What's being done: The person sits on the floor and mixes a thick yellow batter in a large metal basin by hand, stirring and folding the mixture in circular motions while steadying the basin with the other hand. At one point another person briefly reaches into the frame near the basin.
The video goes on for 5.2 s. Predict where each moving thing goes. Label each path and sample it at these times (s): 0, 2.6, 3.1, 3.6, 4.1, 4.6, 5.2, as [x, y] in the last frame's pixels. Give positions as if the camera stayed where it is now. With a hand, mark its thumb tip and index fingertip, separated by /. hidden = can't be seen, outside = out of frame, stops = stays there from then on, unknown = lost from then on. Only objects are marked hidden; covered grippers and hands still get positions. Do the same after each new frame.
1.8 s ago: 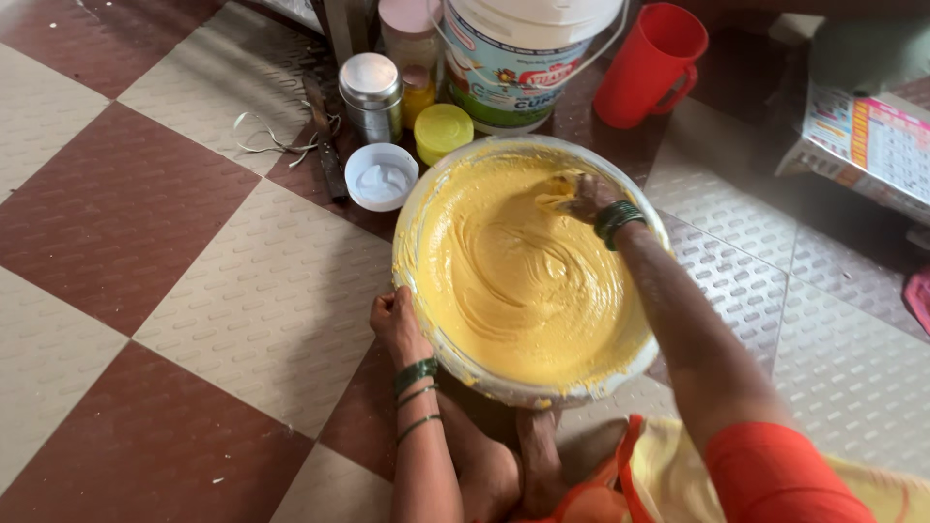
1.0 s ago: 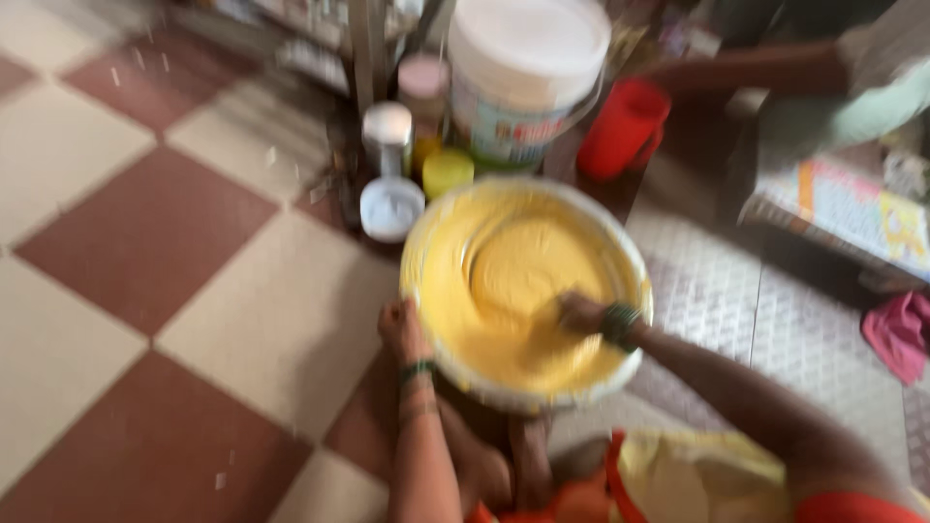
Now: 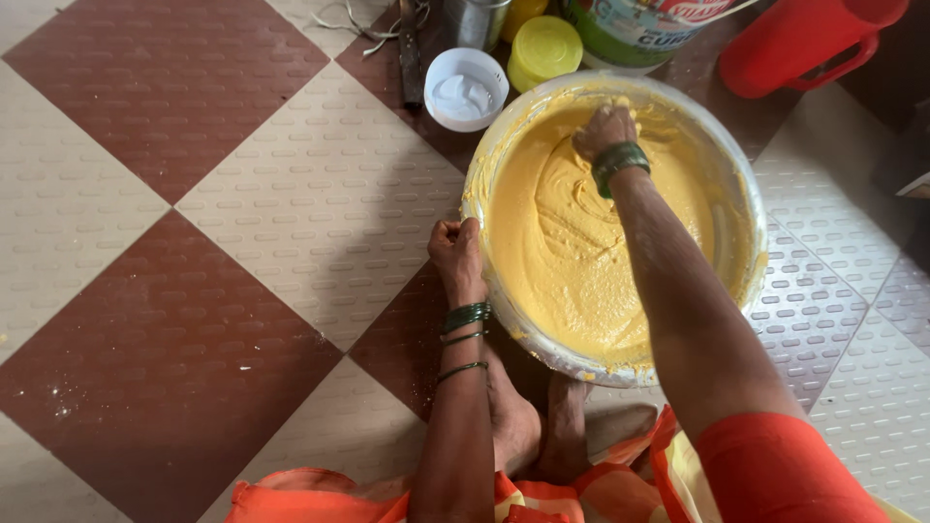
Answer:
large metal basin: [615, 228] [589, 233] [590, 230] [590, 226] [593, 222] stops
left hand: [472, 222]/[465, 235] [443, 226]/[438, 244] [445, 221]/[439, 237] [448, 213]/[442, 230] [451, 210]/[445, 229] [451, 214]/[444, 232] [456, 211]/[450, 228]
right hand: [566, 122]/[596, 98] [522, 182]/[520, 175] [611, 184]/[618, 179] [568, 295]/[565, 278] [632, 220]/[623, 207] [548, 221]/[535, 212] [612, 166]/[615, 182]

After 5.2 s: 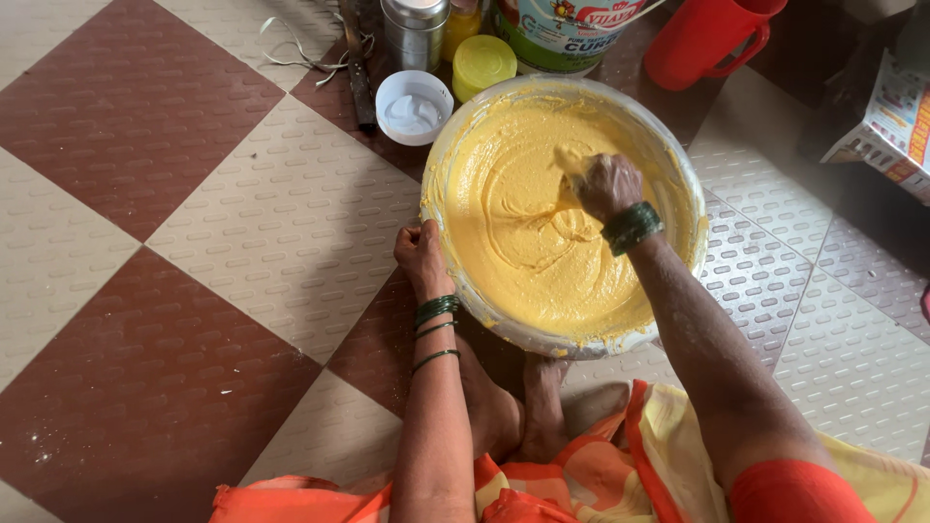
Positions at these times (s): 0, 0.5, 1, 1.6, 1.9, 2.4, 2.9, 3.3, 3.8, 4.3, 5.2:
right hand: [570, 163]/[575, 177] [504, 148]/[506, 132] [570, 159]/[573, 156] [528, 148]/[520, 136] [482, 159]/[477, 150] [576, 158]/[554, 165] [572, 177]/[573, 161] [557, 168]/[566, 149] [568, 272]/[558, 255] [583, 217]/[576, 198] [555, 245]/[551, 246]

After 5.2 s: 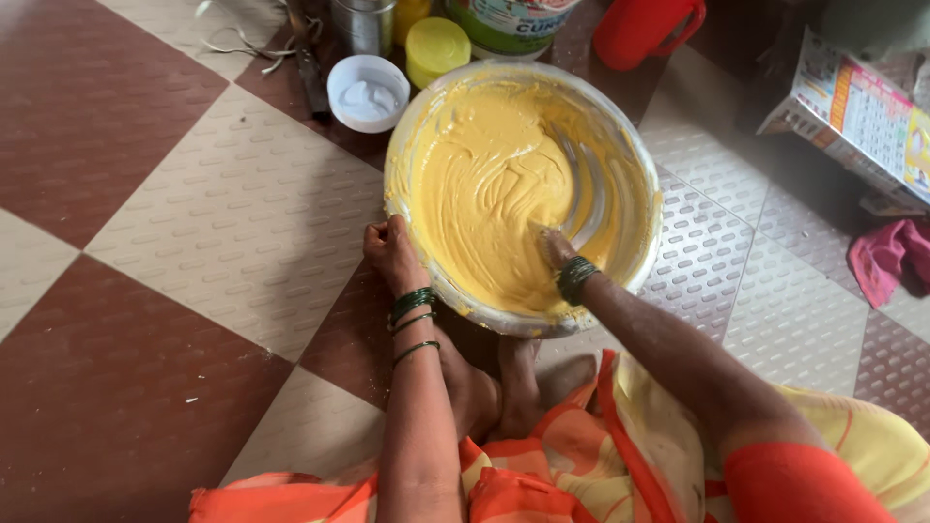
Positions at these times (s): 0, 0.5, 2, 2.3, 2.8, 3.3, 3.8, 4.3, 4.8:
left hand: [393, 216]/[394, 232] [395, 218]/[393, 236] [395, 214]/[393, 230] [396, 215]/[394, 231] [393, 213]/[393, 230] [393, 211]/[392, 231] [394, 213]/[394, 229] [392, 200]/[394, 212] [392, 191]/[393, 208]
right hand: [517, 227]/[514, 228] [493, 100]/[502, 93] [509, 174]/[492, 161] [526, 156]/[526, 153] [502, 187]/[496, 185] [544, 151]/[540, 155] [456, 193]/[446, 174] [454, 202]/[451, 190] [452, 201]/[451, 197]

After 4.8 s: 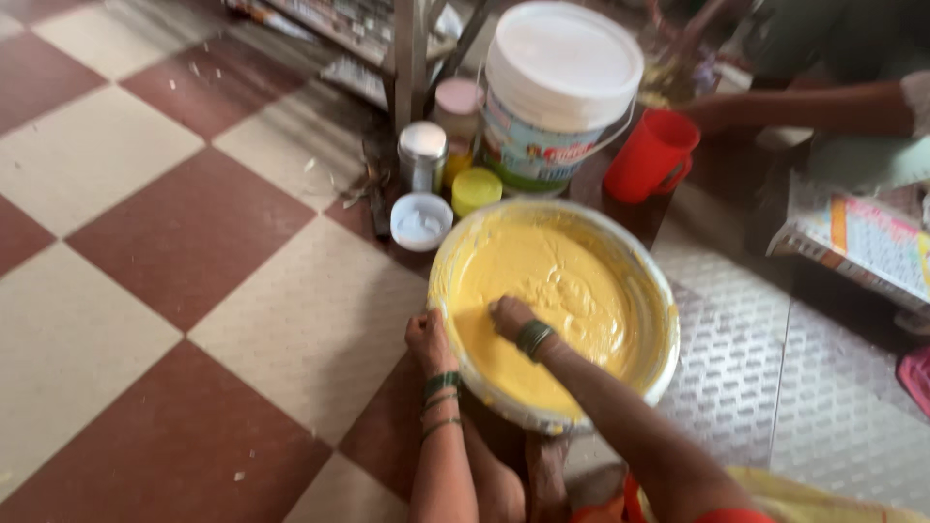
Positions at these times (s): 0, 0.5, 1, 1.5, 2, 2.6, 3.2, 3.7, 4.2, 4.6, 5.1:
left hand: [434, 302]/[433, 316] [435, 305]/[433, 322] [434, 311]/[433, 326] [433, 315]/[431, 333] [433, 322]/[432, 337] [434, 321]/[433, 338] [430, 325]/[428, 342] stops
right hand: [485, 312]/[485, 309] [565, 260]/[555, 274] [540, 272]/[535, 286] [543, 295]/[547, 289] [538, 370]/[533, 354] [556, 271]/[564, 274] [520, 370]/[515, 332] [587, 286]/[585, 276] [484, 308]/[482, 298] [567, 350]/[559, 351] [573, 283]/[565, 271]

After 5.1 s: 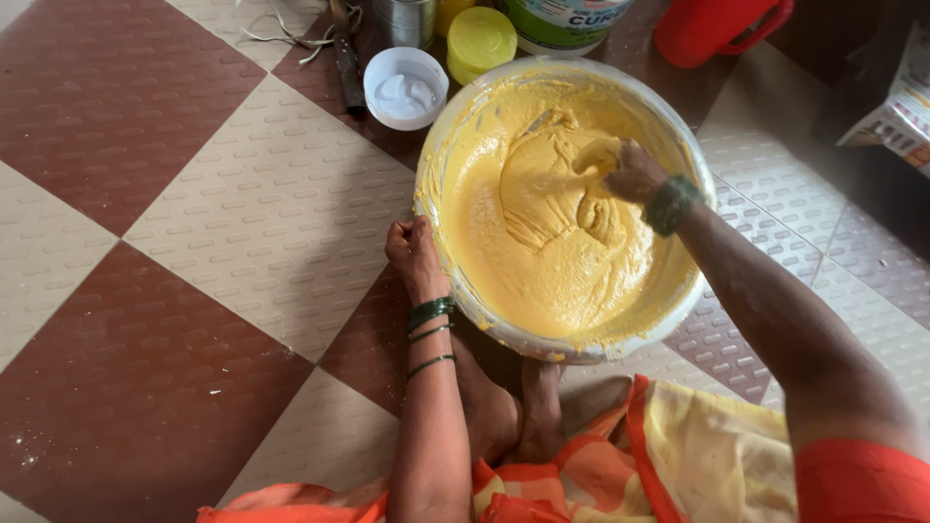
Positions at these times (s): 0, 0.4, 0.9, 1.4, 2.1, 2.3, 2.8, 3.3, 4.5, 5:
right hand: [593, 167]/[586, 151] [460, 155]/[470, 152] [607, 266]/[602, 219] [461, 231]/[469, 207] [461, 224]/[466, 215] [556, 317]/[562, 306] [463, 202]/[461, 196] [534, 143]/[524, 140] [549, 240]/[546, 227] [606, 171]/[600, 166]

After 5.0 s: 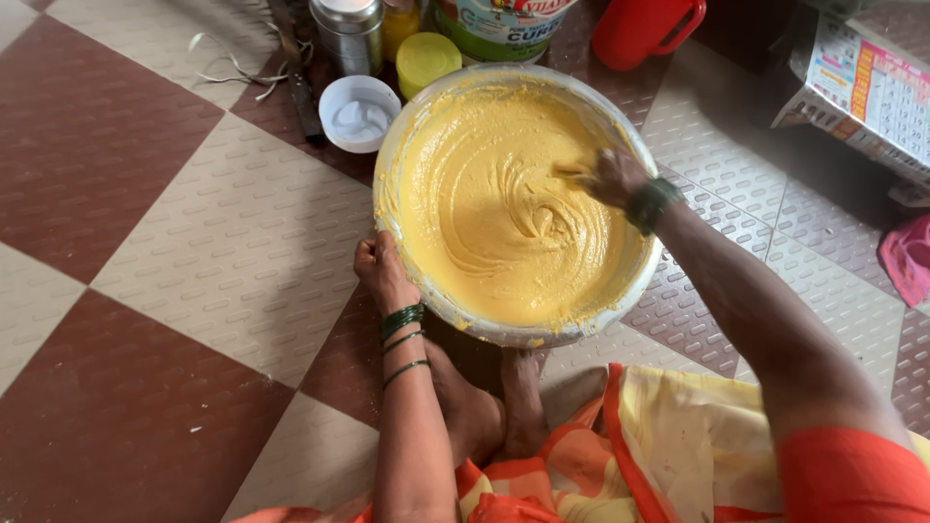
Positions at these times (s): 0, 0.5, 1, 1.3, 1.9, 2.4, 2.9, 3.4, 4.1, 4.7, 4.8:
large metal basin: [517, 205] [515, 215] [538, 221] [539, 220] [531, 226] [538, 217] [536, 217] [533, 219] [533, 220] [540, 227] [540, 226]
left hand: [385, 233]/[384, 253] [381, 251]/[381, 267] [407, 237]/[409, 253] [408, 232]/[408, 253] [397, 238]/[401, 250] [403, 222]/[403, 243] [400, 232]/[397, 253] [397, 226]/[396, 244] [396, 232]/[393, 254] [401, 243]/[400, 260] [400, 243]/[399, 259]
right hand: [564, 172]/[558, 169] [571, 171]/[576, 148] [538, 228]/[523, 253] [532, 100]/[509, 111] [511, 253]/[513, 230] [566, 171]/[548, 181] [499, 180]/[485, 180] [520, 187]/[512, 177] [558, 150]/[565, 154] [512, 145]/[515, 130] [506, 134]/[504, 114]

